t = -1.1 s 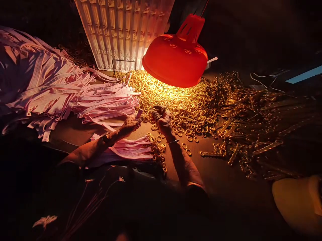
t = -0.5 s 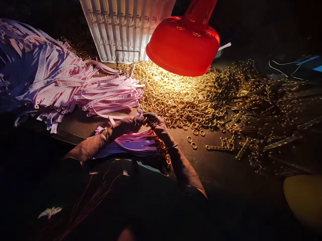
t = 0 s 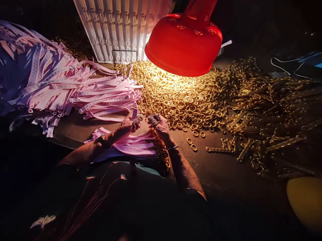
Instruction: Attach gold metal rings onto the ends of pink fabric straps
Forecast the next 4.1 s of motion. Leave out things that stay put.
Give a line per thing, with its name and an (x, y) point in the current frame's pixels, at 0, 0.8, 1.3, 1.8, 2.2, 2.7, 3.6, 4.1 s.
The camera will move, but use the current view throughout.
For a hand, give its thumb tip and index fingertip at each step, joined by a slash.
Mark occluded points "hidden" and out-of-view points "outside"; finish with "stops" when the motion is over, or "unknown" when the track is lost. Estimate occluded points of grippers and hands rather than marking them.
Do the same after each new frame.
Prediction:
pink fabric strap: (134, 115) (145, 119) (143, 115) (144, 119) (146, 120) (146, 123) (148, 147) (147, 152)
gold metal ring: (148, 120) (148, 123) (155, 110) (152, 116) (150, 122) (152, 122) hidden hidden
left hand: (143, 122)/(142, 120) (145, 124)/(143, 127) (145, 114)/(142, 117) (149, 116)/(143, 119) (150, 117)/(145, 121) (152, 124)/(145, 126) (151, 151)/(143, 151) (152, 158)/(143, 161)
right hand: (148, 117)/(149, 120) (146, 121)/(147, 125) (161, 109)/(160, 110) unknown

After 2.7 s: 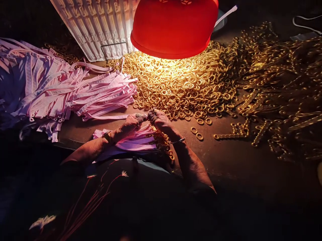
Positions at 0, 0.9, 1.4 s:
pink fabric strap: (143, 117) (147, 142) (145, 147)
left hand: (150, 117)/(142, 120) (149, 146)/(141, 146) (150, 153)/(142, 156)
right hand: (146, 113)/(150, 118) (143, 150)/(148, 146) unknown

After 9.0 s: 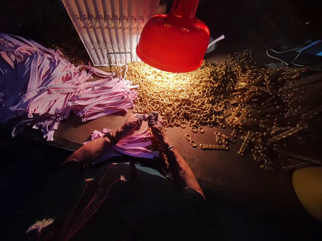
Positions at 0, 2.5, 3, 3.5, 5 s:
left hand: (147, 119)/(144, 120) (129, 142)/(128, 145) unknown

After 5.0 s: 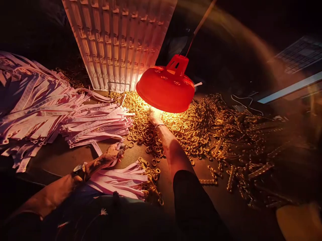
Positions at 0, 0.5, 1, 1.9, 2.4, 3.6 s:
pink fabric strap: hidden hidden (128, 145) (130, 148) (135, 147) (136, 150)
gold metal ring: hidden (161, 117) (153, 128) (137, 151) (138, 147) (140, 151)

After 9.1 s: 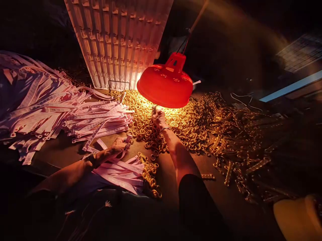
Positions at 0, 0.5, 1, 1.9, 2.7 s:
gold metal ring: hidden hidden (150, 130) (138, 142) (144, 133)

